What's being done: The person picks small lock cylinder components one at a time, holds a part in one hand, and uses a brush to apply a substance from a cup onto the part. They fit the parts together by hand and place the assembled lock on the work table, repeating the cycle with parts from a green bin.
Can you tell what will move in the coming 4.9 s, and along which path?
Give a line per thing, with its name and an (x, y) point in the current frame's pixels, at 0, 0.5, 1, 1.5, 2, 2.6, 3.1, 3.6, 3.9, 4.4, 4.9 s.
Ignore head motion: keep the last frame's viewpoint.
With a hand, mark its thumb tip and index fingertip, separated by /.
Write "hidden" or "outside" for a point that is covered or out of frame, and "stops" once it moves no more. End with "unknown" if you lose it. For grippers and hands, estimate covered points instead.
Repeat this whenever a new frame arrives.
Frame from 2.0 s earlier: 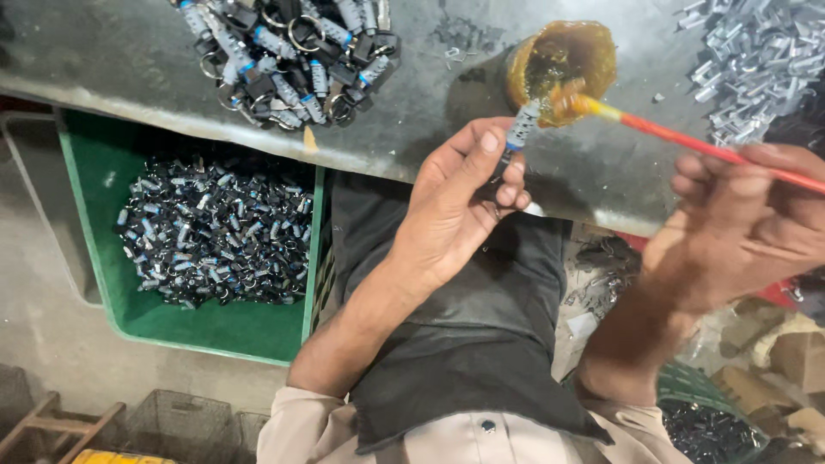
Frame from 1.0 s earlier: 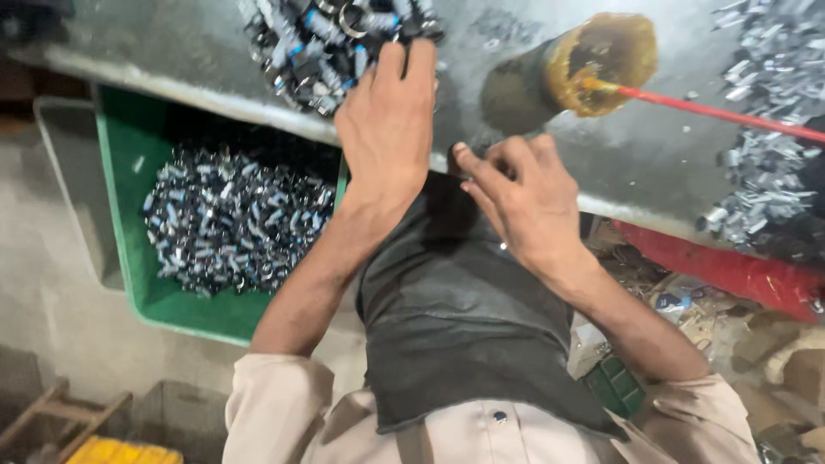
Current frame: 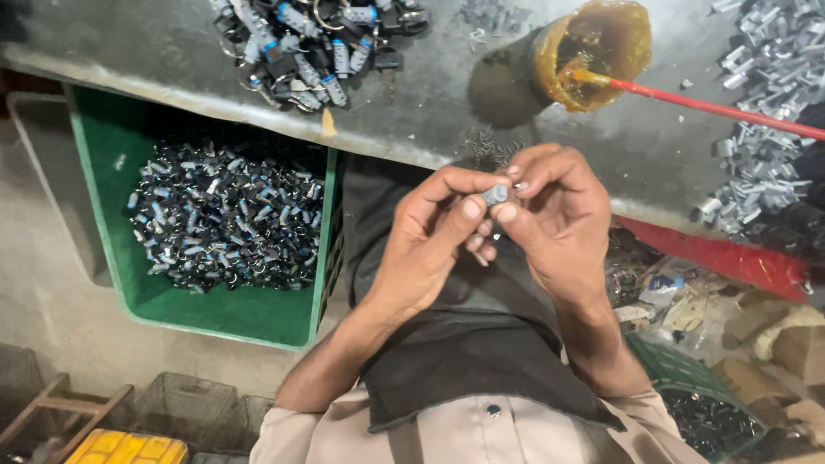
red-handled brush: (709, 107) (709, 107) (709, 107) (709, 107) (709, 107) (725, 145) (695, 122) stops
grey lock cylinder with keys: (494, 197) (496, 201) (498, 204) (504, 208) (520, 180) (547, 123) hidden hidden hidden hidden hidden
grey lock cylinder with keys: hidden hidden hidden hidden hidden hidden hidden hidden (388, 131) (466, 182) (487, 202)
left hand: (476, 203)/(497, 186) (481, 208)/(497, 185) (483, 210)/(498, 189) (489, 214)/(506, 193) (497, 196)/(509, 171) (505, 137)/(530, 126) (309, 197)/(319, 175) (384, 5)/(381, 8) (366, 129)/(409, 138) (456, 194)/(470, 170) (471, 202)/(497, 184)
right hand: (502, 209)/(525, 192) (503, 210)/(523, 201) (508, 215)/(529, 209) (515, 217)/(540, 209) (646, 165)/(713, 114) (749, 157)/(748, 153) (544, 185)/(542, 162) (484, 144)/(484, 120) (448, 183)/(446, 139) (481, 195)/(495, 187) (503, 208)/(539, 169)

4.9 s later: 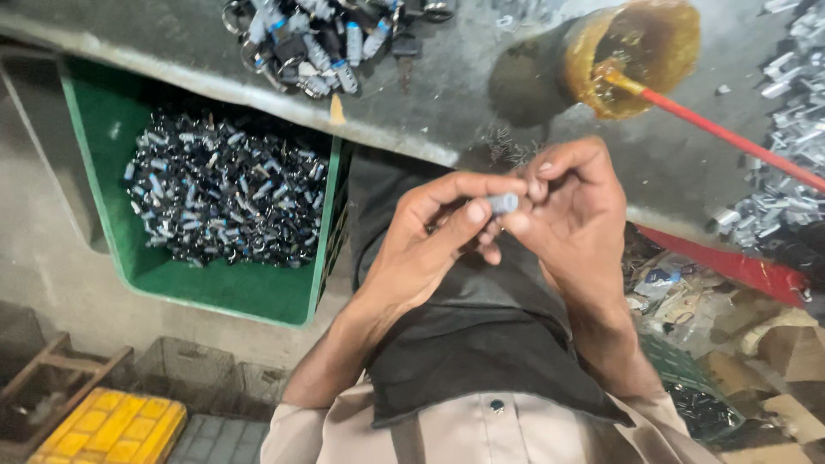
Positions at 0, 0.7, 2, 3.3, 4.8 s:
red-handled brush: (724, 135) (760, 144) (715, 146) (715, 146) (753, 154)
grey lock cylinder with keys: (500, 205) (571, 118) hidden hidden hidden
grey lock cylinder with keys: hidden hidden hidden (415, 171) (568, 108)
left hand: (484, 205)/(512, 185) (531, 123)/(563, 114) outside (405, 172)/(428, 160) (532, 123)/(558, 111)
right hand: (517, 212)/(557, 173) (790, 155)/(782, 150) (462, 182)/(473, 131) (468, 183)/(476, 130) (790, 178)/(801, 165)

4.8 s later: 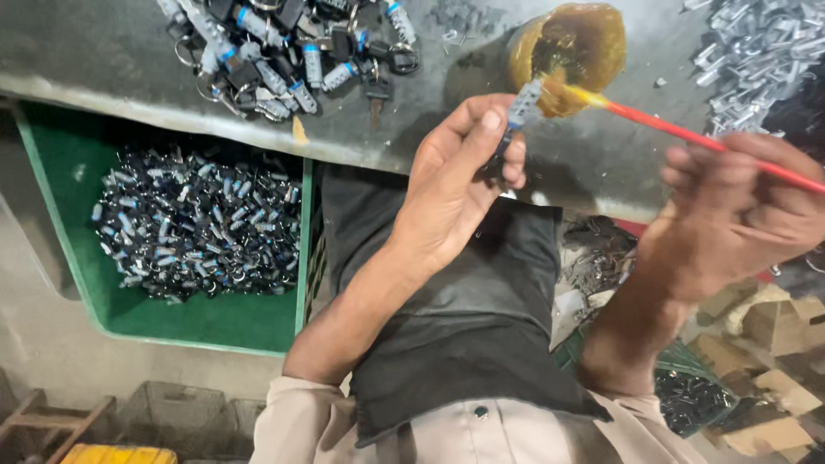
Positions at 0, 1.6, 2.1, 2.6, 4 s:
red-handled brush: (696, 138) hidden hidden hidden (668, 81)
right hand: (733, 158)/(743, 145) (451, 204)/(452, 192) (423, 236)/(435, 184) (468, 248)/(462, 229) (452, 198)/(467, 194)

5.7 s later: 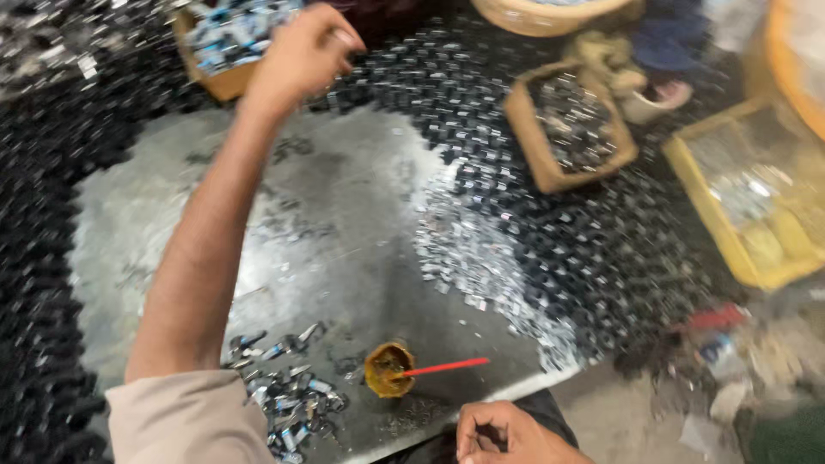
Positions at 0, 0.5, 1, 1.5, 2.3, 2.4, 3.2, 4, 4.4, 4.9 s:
red-handled brush: (438, 369) (438, 369) (438, 369) (438, 369) (438, 369) (438, 369) (438, 369) (455, 380) (451, 400) (375, 437)
grey lock cylinder with keys: hidden hidden hidden hidden (213, 388) (198, 401) outside (381, 401) (387, 411) hidden
left hand: (366, 22)/(370, 26) (536, 36)/(538, 9) (200, 383)/(166, 363) (214, 428)/(177, 419) (231, 360)/(214, 352) (217, 393)/(209, 379) outside (369, 422)/(382, 403) (370, 431)/(385, 410) unknown
right hand: (465, 458)/(471, 454) outside outside outside (469, 463)/outside (461, 456)/(465, 459) outside (485, 356)/(487, 347) (504, 365)/(505, 356) (459, 414)/(455, 396)

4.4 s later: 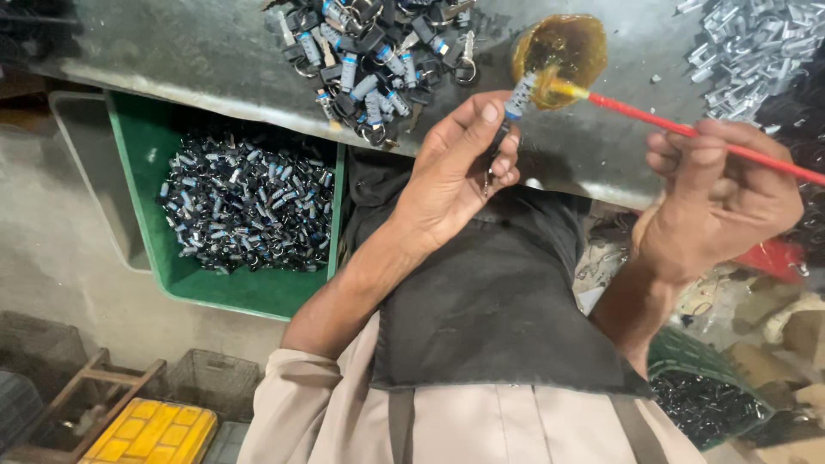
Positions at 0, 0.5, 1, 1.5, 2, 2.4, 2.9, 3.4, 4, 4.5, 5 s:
red-handled brush: (690, 131) (589, 97) (589, 97) (589, 97) (589, 97) (589, 97) (589, 97) (589, 97) (617, 71) (696, 118) (646, 87)
grey lock cylinder with keys: hidden hidden hidden (488, 201) (449, 198) (443, 145) (446, 164) (460, 183) (510, 122) (512, 102) hidden
right hand: (714, 146)/(706, 140) (594, 165)/(599, 144) (544, 192)/(546, 161) (557, 210)/(570, 206) (479, 214)/(487, 201) (470, 167)/(474, 158) (467, 181)/(481, 176) (475, 196)/(484, 187) (655, 73)/(675, 56) (693, 110)/(689, 105) (473, 188)/(471, 156)

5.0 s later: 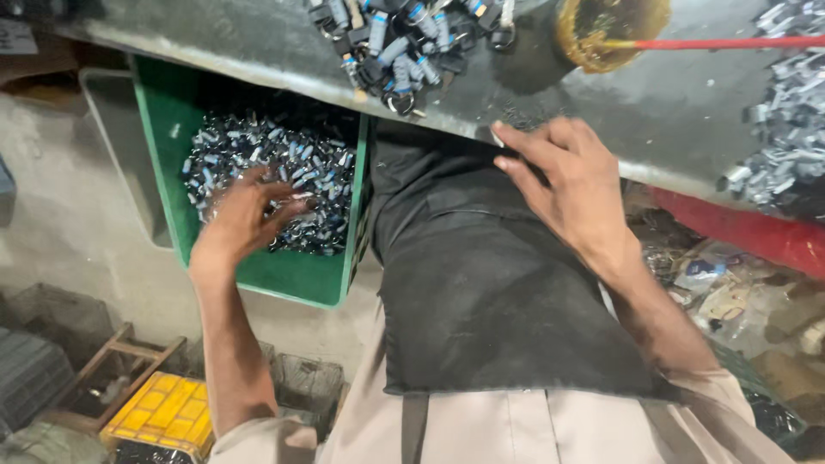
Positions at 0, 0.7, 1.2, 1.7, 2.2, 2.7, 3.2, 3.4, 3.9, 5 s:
red-handled brush: (722, 44) (722, 44) (722, 44) (722, 44) (722, 44) (759, 45) (749, 104) (756, 70) (719, 61) (719, 61)
grey lock cylinder with keys: hidden hidden hidden (480, 159) (501, 159) (546, 102) (553, 76) (538, 90) hidden hidden
left hand: (316, 207)/(324, 197) (419, 66)/(422, 48) unknown
right hand: (503, 163)/(503, 128) (491, 141)/(488, 132) (501, 119)/(518, 125) (515, 168)/(533, 165) (507, 172)/(528, 170) (730, 80)/(761, 52) (782, 102)/(780, 101) (742, 99)/(739, 81) (512, 122)/(514, 89) (498, 172)/(511, 169)

